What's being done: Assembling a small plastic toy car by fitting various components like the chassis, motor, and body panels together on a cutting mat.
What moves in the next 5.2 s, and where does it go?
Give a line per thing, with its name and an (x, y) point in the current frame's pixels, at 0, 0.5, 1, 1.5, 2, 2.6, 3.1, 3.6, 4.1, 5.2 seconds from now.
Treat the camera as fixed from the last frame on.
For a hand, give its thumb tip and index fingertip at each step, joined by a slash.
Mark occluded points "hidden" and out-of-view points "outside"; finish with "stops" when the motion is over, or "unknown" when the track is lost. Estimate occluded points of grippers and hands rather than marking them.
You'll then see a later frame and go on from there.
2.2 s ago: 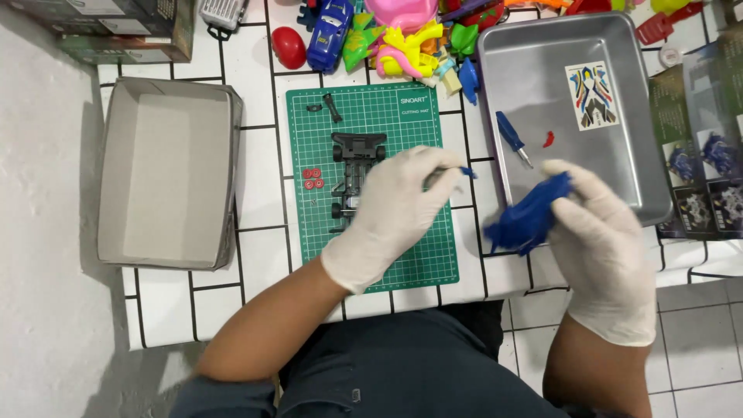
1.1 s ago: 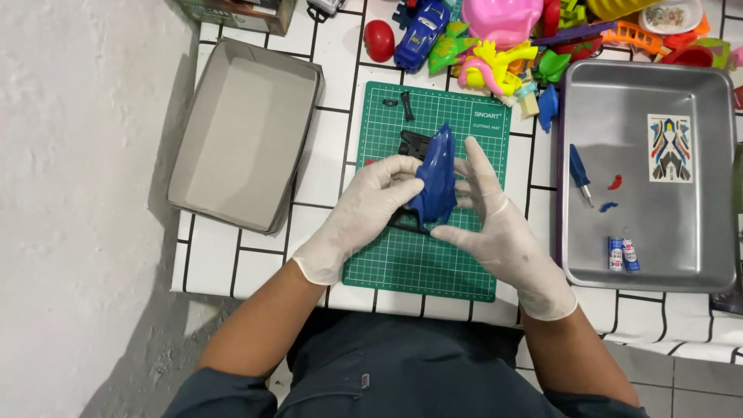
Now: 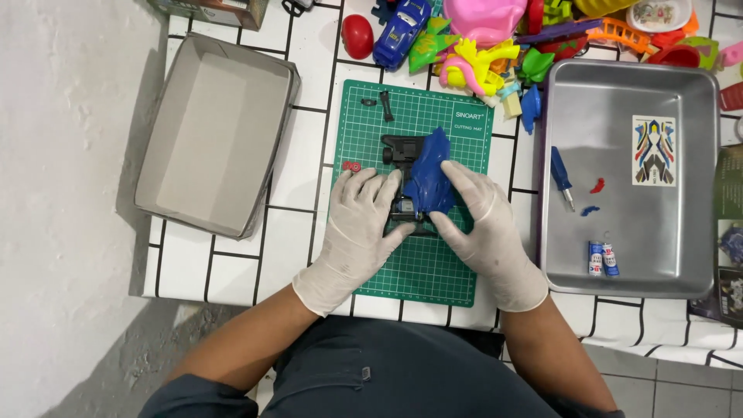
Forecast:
blue car body shell: (431, 174) (455, 162) (480, 149) (481, 163) (453, 174) (452, 147) stops
long black plastic clip: (385, 106) (385, 106) (385, 106) (385, 106) (385, 106) (382, 105) (417, 131) (414, 171) (409, 176) (411, 177)
left hand: (412, 226)/(398, 170) (407, 237)/(398, 173) (397, 230)/(386, 180) (345, 194)/(345, 181) (359, 117)/(362, 105) (355, 113)/(360, 102) (396, 151)/(402, 125) (407, 182)/(414, 168) (396, 164)/(414, 158) (402, 171)/(406, 171)
right hand: (430, 213)/(443, 163) (443, 200)/(465, 149) (461, 185)/(495, 143) (470, 203)/(494, 163) (453, 216)/(455, 174) (382, 130)/(374, 116) (421, 138)/(416, 131) (413, 182)/(412, 170) (413, 188)/(411, 179) (418, 189)/(415, 186)

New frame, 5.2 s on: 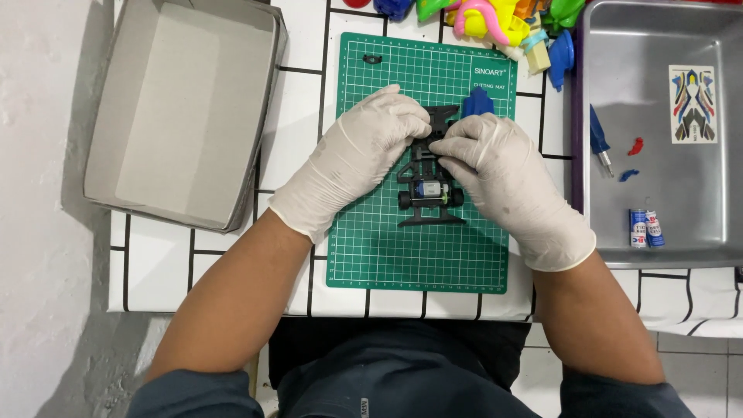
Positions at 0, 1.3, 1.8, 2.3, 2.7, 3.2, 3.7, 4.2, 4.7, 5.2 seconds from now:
blue car body shell: (477, 107) (477, 107) (477, 107) (477, 107) (478, 135) (482, 127) (487, 123) (489, 126) (476, 140) (506, 108)
black car chassis with motor: (430, 167) (429, 167) (430, 168) (429, 168) (424, 156) (425, 148) (422, 151) stops
long black plastic clip: (427, 147) (434, 149) (439, 147) (443, 149) hidden hidden hidden hidden hidden hidden
left hand: (420, 138)/(424, 139) (428, 157)/(431, 136) (432, 159)/(436, 139) (435, 158)/(432, 147) (426, 147)/(420, 136) (425, 140)/(421, 130) (401, 101)/(403, 89) (334, 63)/(339, 40) (405, 120)/(412, 83) (412, 114)/(416, 103)
right hand: (442, 158)/(439, 155) (448, 154)/(446, 155) (455, 150)/(449, 148) (456, 152)/(448, 151) (470, 155)/(476, 119) (467, 162)/(494, 99) (466, 165)/(507, 89) (470, 168)/(511, 96) (458, 187)/(504, 104) (476, 151)/(546, 88)

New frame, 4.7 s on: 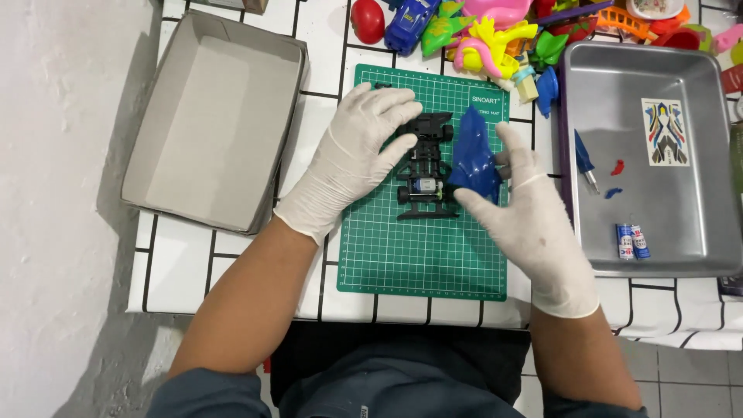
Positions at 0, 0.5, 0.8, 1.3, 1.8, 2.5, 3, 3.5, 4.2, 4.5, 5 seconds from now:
blue car body shell: (475, 157) (500, 129) (498, 130) (469, 152) (425, 165) (428, 170) (426, 168) (425, 171) stops
left hand: (414, 137)/(420, 105) (419, 133)/(422, 123) (421, 148)/(423, 123) (416, 132)/(425, 115) (405, 135)/(419, 109) (422, 163)/(429, 120) (423, 162)/(434, 122) (424, 166)/(434, 124) (425, 183)/(435, 133) stops
right hand: (461, 195)/(500, 124) (476, 163)/(535, 110) (475, 164)/(530, 113) (454, 184)/(492, 128) (411, 202)/(440, 152) (444, 214)/(443, 155) (438, 207)/(432, 165) (440, 216)/(434, 173) (435, 226)/(434, 175) stops

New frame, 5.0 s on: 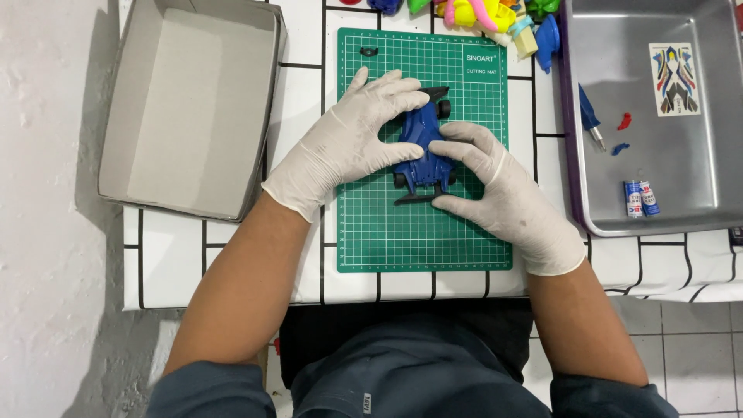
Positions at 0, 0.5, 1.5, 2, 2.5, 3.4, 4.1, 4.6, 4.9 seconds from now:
blue car body shell: (423, 145) (423, 145) (422, 147) (422, 145) (422, 147) (424, 148) (424, 145) (428, 130) (430, 126)
black car chassis with motor: (421, 150) (422, 149) (421, 152) (421, 150) (421, 153) (423, 154) (423, 152) (425, 140) (427, 135)
small black body lock: (368, 51) (368, 51) (368, 51) (368, 51) (368, 51) (430, 223) (428, 210) (435, 184) (440, 173)
left hand: (420, 155)/(429, 101) (421, 147)/(428, 95) (420, 153)/(427, 99) (429, 162)/(426, 95) (429, 163)/(415, 88) (433, 170)/(419, 99) (434, 166)/(419, 97) (438, 147)/(417, 92) (442, 138)/(418, 93)
right hand: (434, 203)/(428, 146) (436, 193)/(431, 141) (435, 196)/(430, 145) (435, 195)/(431, 146) (408, 55)/(400, 41) (437, 227)/(441, 225) (430, 208)/(438, 209) (437, 189)/(439, 194) (440, 179)/(444, 187)

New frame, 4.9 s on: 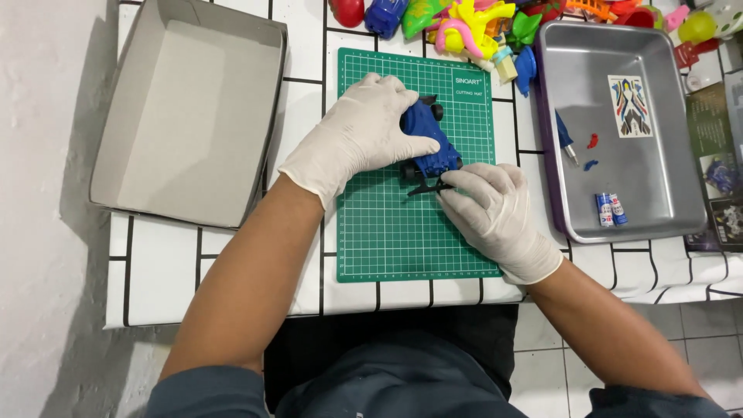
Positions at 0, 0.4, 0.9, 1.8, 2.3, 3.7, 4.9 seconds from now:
left hand: (441, 149)/(416, 108) (443, 146)/(413, 108) (446, 138)/(410, 116) (443, 146)/(410, 108) (445, 174)/(431, 85) (431, 172)/(428, 108) (446, 190)/(428, 111)
right hand: (440, 187)/(447, 193) (448, 178)/(451, 178) (460, 165)/(447, 163) (446, 167)/(455, 167) (458, 189)/(457, 153) (443, 191)/(456, 146) (446, 191)/(453, 147)

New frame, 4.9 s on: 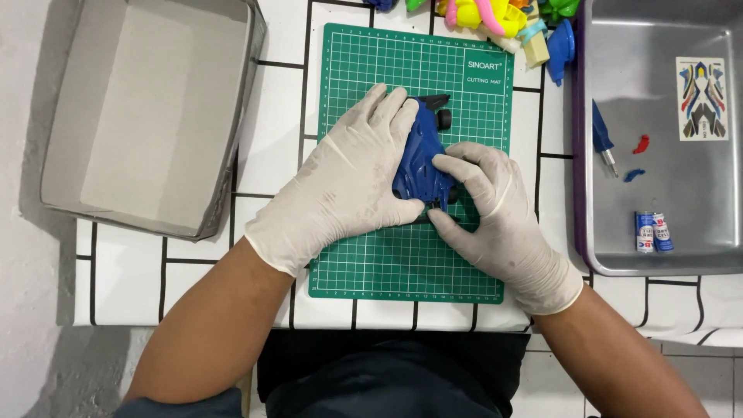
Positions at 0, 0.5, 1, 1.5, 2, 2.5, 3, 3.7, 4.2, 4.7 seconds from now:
blue car body shell: (423, 157) (418, 158) (415, 161) (414, 164) (412, 166) (413, 171) (409, 197) (386, 244) stops
black car chassis with motor: (423, 163) (412, 170) (407, 174) (403, 183) (402, 186) (403, 205) (389, 277) (327, 406) stops
small black body lock: (431, 204) (422, 209) (420, 210) (422, 212) (421, 212) (421, 211) (422, 216) (416, 222) stops
small red roller: hidden hidden hidden hidden hidden hidden hidden (340, 144) (340, 144) (355, 113)
left hand: (431, 207)/(415, 109) (425, 183)/(415, 88) (402, 162)/(410, 100) (411, 173)/(410, 95) (412, 168)/(411, 113) (408, 172)/(411, 103) (386, 156)/(397, 89) (340, 138)/(337, 129) (290, 117)/(286, 66) (332, 128)/(325, 86)
right hand: (431, 209)/(437, 159) (421, 216)/(439, 159) (428, 211)/(441, 161) (439, 207)/(438, 164) (439, 205)/(431, 162) (436, 206)/(425, 162) (438, 210)/(441, 156) (455, 185)/(456, 179) (343, 139)/(345, 130) (357, 121)/(361, 113)

